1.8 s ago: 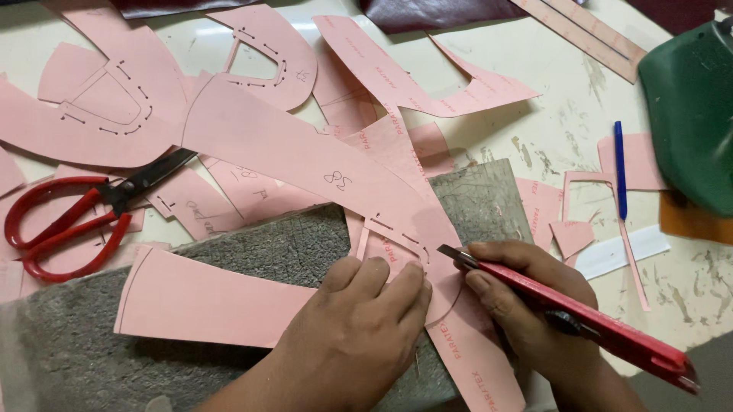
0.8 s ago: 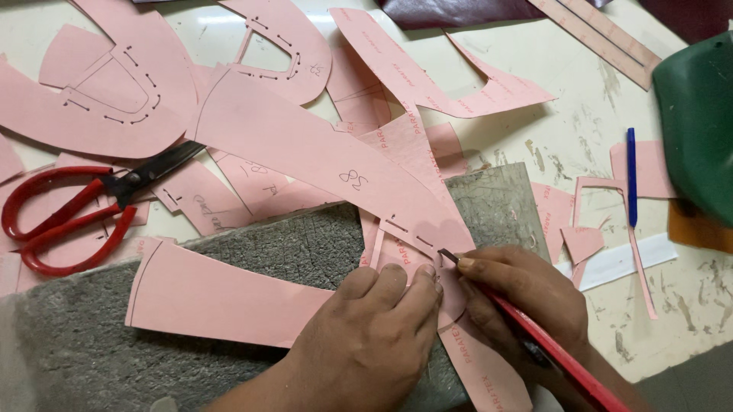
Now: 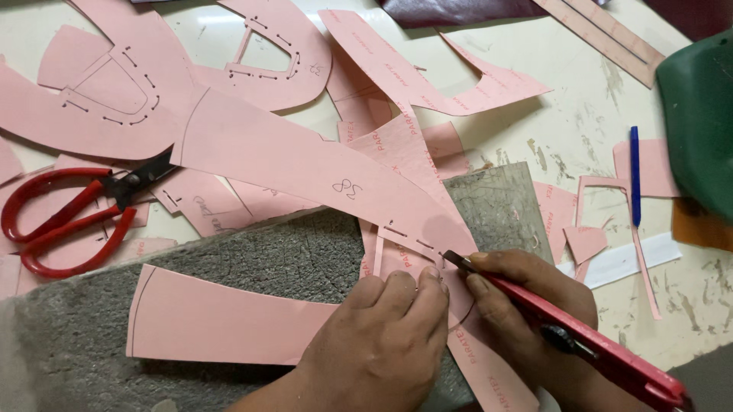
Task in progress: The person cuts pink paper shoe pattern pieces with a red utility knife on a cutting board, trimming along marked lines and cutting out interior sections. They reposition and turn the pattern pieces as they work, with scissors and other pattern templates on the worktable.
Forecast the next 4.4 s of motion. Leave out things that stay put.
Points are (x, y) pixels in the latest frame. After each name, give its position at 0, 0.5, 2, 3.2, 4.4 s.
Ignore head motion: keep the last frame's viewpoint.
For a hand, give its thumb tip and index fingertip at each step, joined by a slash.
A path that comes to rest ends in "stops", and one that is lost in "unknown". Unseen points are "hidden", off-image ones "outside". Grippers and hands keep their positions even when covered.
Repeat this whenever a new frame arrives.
red utility knife: (567, 328) (543, 336) (579, 338) (561, 326) (599, 281)
pink U-shaped paper shoe pattern marked 38: (387, 206) (388, 207) (368, 208) (385, 191) (541, 143)
left hand: (431, 342)/(433, 296) (430, 343)/(434, 300) (433, 324)/(435, 286) (414, 323)/(422, 290) (417, 276)/(395, 230)
right hand: (483, 288)/(481, 263) (475, 293)/(476, 260) (504, 291)/(515, 266) (482, 278)/(481, 253) (555, 257)/(511, 221)

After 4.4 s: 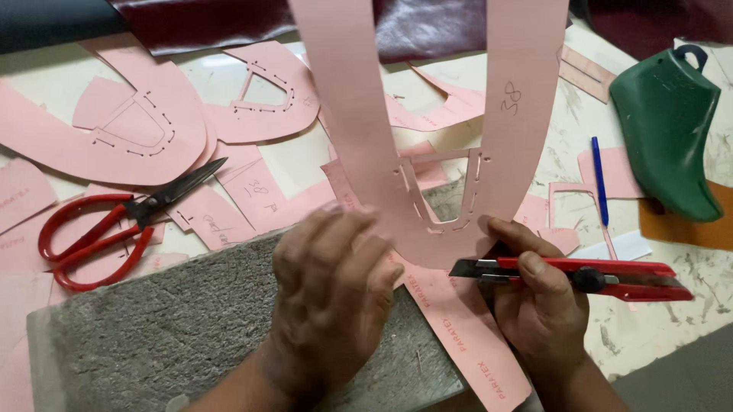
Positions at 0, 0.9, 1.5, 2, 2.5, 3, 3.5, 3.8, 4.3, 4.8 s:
red utility knife: (575, 277) (555, 277) (555, 278) (562, 283) (569, 276) (559, 354) (564, 340) (566, 339) (555, 345) (534, 362)
pink U-shaped paper shoe pattern marked 38: (505, 154) (463, 166) (460, 164) (449, 161) (397, 225) (390, 232) (379, 243) (323, 217) (312, 216) (312, 218)
left hand: (404, 275)/(380, 233) (345, 216)/(355, 199) (341, 212)/(353, 195) (354, 235)/(357, 219) (431, 395)/(422, 397) (395, 361)/(412, 316) (417, 352)/(417, 335) (404, 273)/(420, 242) (422, 271)/(424, 235) (424, 275)/(422, 236)
right hand: (534, 257)/(493, 227) (505, 263)/(463, 226) (509, 264)/(465, 239) (549, 262)/(490, 241) (549, 252)/(479, 243) (481, 320)/(475, 290) (483, 315)/(475, 286) (484, 314)/(477, 288) (474, 315)/(471, 287) (456, 324)/(457, 289)

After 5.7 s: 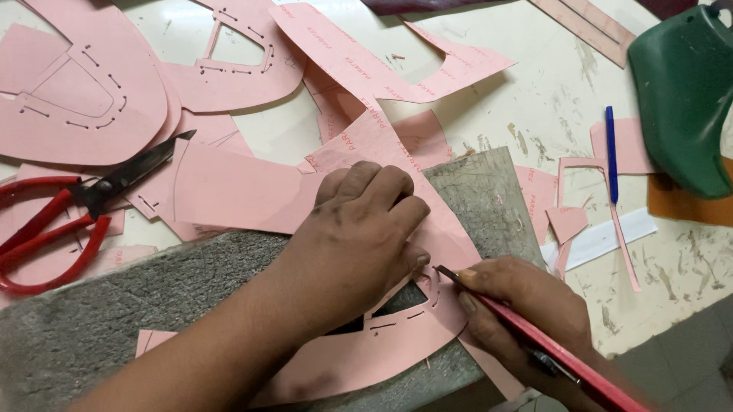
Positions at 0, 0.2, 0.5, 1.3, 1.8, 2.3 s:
pink U-shaped paper shoe pattern marked 38: (298, 200) (285, 226) (280, 220) (279, 228) stops
left hand: (421, 259)/(416, 219) (405, 248)/(408, 219) (425, 241)/(410, 217) (430, 243)/(411, 220) stops

